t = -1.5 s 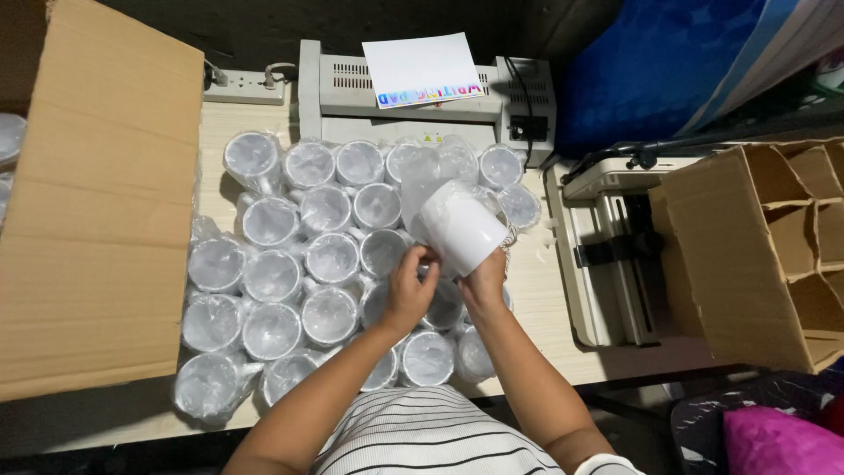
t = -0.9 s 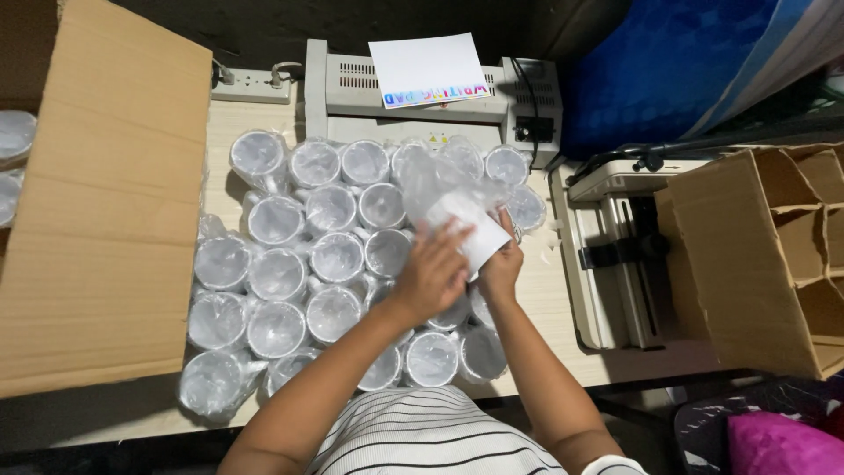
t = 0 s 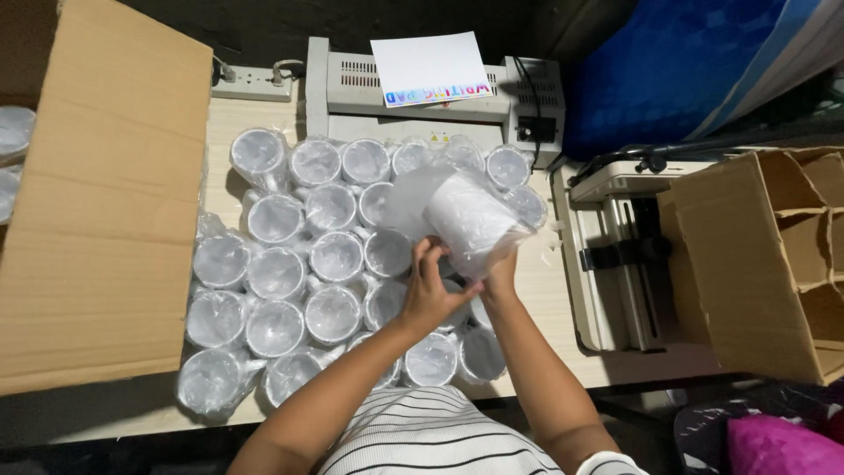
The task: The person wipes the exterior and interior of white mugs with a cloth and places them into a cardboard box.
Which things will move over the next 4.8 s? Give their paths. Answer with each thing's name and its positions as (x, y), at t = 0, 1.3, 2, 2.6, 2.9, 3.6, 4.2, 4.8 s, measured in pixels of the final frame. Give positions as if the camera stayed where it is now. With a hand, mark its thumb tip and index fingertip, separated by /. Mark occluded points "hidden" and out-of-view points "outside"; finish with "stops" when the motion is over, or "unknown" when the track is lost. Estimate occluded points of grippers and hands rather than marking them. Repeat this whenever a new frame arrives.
white mug: (471, 222) (434, 247) (422, 246) (420, 236) stops
clear plastic bag: (451, 215) (430, 239) (420, 234) (429, 207) (428, 214) (417, 242) stops
left hand: (481, 289)/(444, 247) (395, 226)/(400, 223) (391, 215)/(401, 212) (404, 226)/(402, 200) (396, 223)/(401, 202) (425, 249)/(416, 229) (413, 265)/(410, 256) (418, 244)/(410, 241)
right hand: (490, 230)/(489, 217) (449, 239)/(437, 218) (416, 219)/(416, 214) (485, 161)/(476, 150) (445, 196)/(460, 179) (419, 253)/(419, 238) (448, 232)/(441, 205) (420, 263)/(427, 245)

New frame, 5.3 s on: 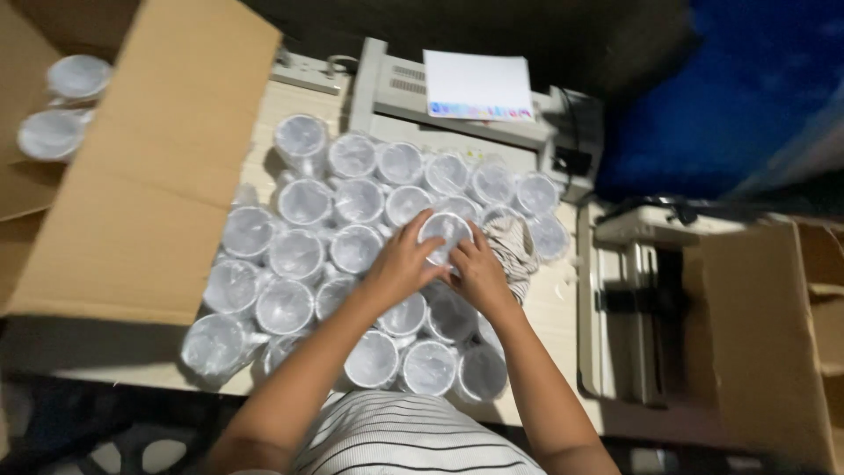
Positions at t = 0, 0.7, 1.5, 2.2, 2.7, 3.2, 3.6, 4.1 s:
white mug: (444, 240) (449, 238) outside outside outside (65, 195) hidden hidden
clear plastic bag: (444, 240) (449, 238) outside outside outside (65, 195) hidden hidden
left hand: (444, 266)/(439, 242) (448, 270)/(441, 250) outside (14, 64)/outside (41, 72)/(37, 75) (21, 69)/(3, 64) (37, 72)/(21, 73) (30, 75)/(19, 70)
right hand: (443, 274)/(454, 260) (450, 272)/(457, 263) (27, 114)/(24, 95) outside/(70, 32) outside/(75, 70) (104, 170)/(92, 162) (87, 204)/(70, 193) (91, 204)/(74, 192)

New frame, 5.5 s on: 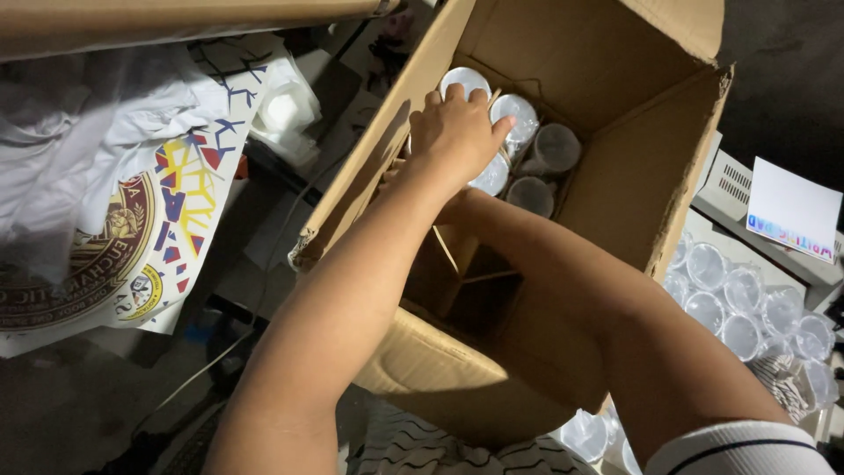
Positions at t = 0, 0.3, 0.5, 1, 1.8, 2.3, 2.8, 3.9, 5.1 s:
white mug: (818, 384) (818, 384) (818, 384) (818, 384) (818, 384) (818, 384) (818, 384) (818, 384) (802, 418)
striped cloth: (785, 387) (785, 387) (785, 387) (785, 387) (785, 387) (785, 387) (751, 385) (795, 460) (795, 460)
clear plastic bag: (818, 384) (818, 384) (818, 384) (818, 384) (818, 384) (818, 384) (818, 384) (818, 384) (799, 411)
left hand: (513, 121)/(478, 104) (513, 124)/(478, 103) (512, 124)/(478, 103) (514, 121)/(480, 101) (493, 153)/(461, 135) (701, 428)/(712, 386) outside (729, 442)/(735, 417) (821, 469)/(794, 379)
right hand: (445, 255)/(430, 234) (444, 257)/(429, 236) (444, 258)/(429, 237) (398, 194)/(381, 172) (515, 229)/(513, 165) (703, 393)/(723, 362) (724, 397)/(759, 381) (791, 390)/(831, 392) (791, 427)/(776, 411)

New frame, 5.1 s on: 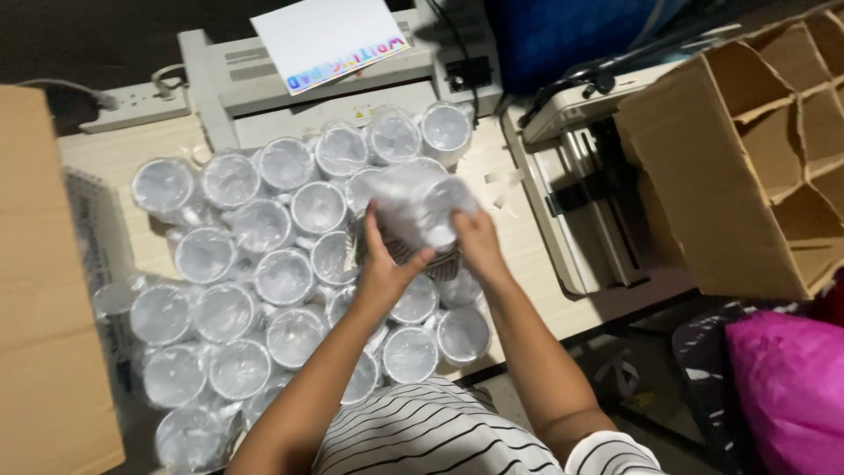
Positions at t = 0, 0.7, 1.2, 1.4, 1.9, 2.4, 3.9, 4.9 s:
white mug: (430, 211) (350, 239) (359, 250) (376, 273) (380, 275) (357, 260) (342, 219) (335, 227)
clear plastic bag: (422, 208) (352, 235) (358, 244) (373, 263) (374, 261) (344, 244) (307, 222) (297, 206)
left hand: (431, 254)/(370, 199) (329, 253)/(347, 230) (328, 261)/(323, 228) (352, 273)/(348, 235) (357, 284)/(361, 243) (351, 263)/(335, 233) (284, 246)/(263, 215) (324, 242)/(311, 215)
right hand: (457, 215)/(444, 211) (408, 223)/(391, 219) (397, 245)/(382, 205) (378, 231)/(372, 229) (378, 228)/(376, 217) (384, 250)/(371, 231) (380, 204)/(379, 205) (371, 210)/(370, 205)

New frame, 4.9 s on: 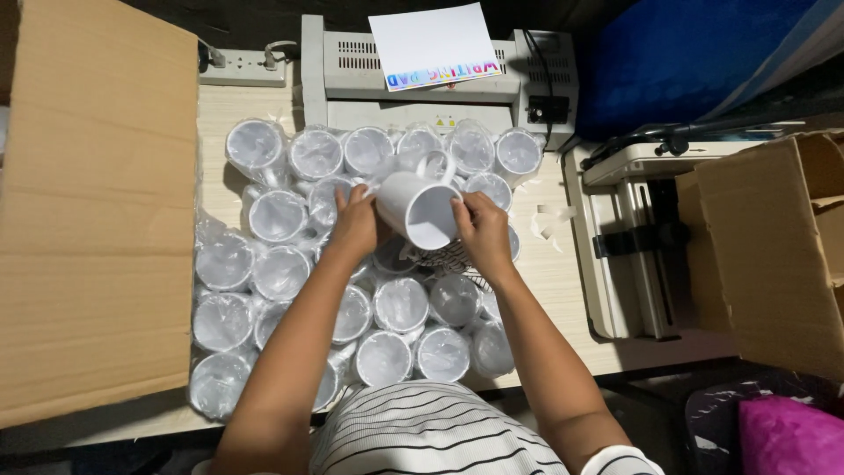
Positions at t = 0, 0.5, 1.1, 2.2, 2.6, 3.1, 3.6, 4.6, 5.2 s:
white mug: (421, 208) (392, 219) (379, 213) (413, 205) (423, 193) (426, 201) (423, 208) (419, 202) (397, 182)
striped cloth: (448, 259) (448, 259) (448, 244) (448, 261) (426, 282) (440, 293) (428, 299) (426, 302) (469, 272)
left hand: (388, 225)/(381, 197) (339, 205)/(385, 199) (331, 200)/(371, 198) (400, 194)/(366, 170) (389, 186)/(378, 162) (378, 199)/(385, 159) (363, 191)/(379, 151) (391, 186)/(390, 165) (350, 161)/(391, 159)
right hand: (454, 202)/(452, 197) (429, 215)/(429, 212) (460, 249)/(461, 227) (385, 285)/(385, 223) (418, 231)/(415, 200) (497, 215)/(431, 190) (487, 220)/(423, 209) (460, 225)/(416, 207) (519, 208)/(465, 181)

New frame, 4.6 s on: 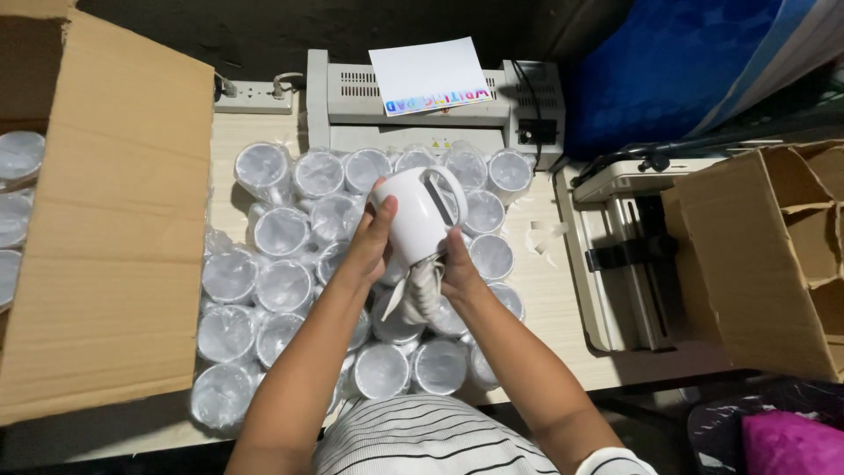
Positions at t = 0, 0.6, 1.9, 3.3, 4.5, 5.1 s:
white mug: (414, 215) (394, 196) (420, 216) (418, 209) (411, 216) (360, 195)
striped cloth: (419, 290) (457, 259) (422, 283) (414, 272) (421, 278) (461, 232)
left hand: (387, 199)/(387, 181) (349, 176)/(388, 175) (396, 207)/(381, 177) (376, 207)/(408, 204) (374, 209)/(408, 198) (309, 192)/(364, 176)
right hand: (453, 235)/(411, 220) (507, 218)/(458, 194) (485, 232)/(421, 215) (442, 226)/(416, 220) (452, 233)/(418, 217) (535, 200)/(495, 191)

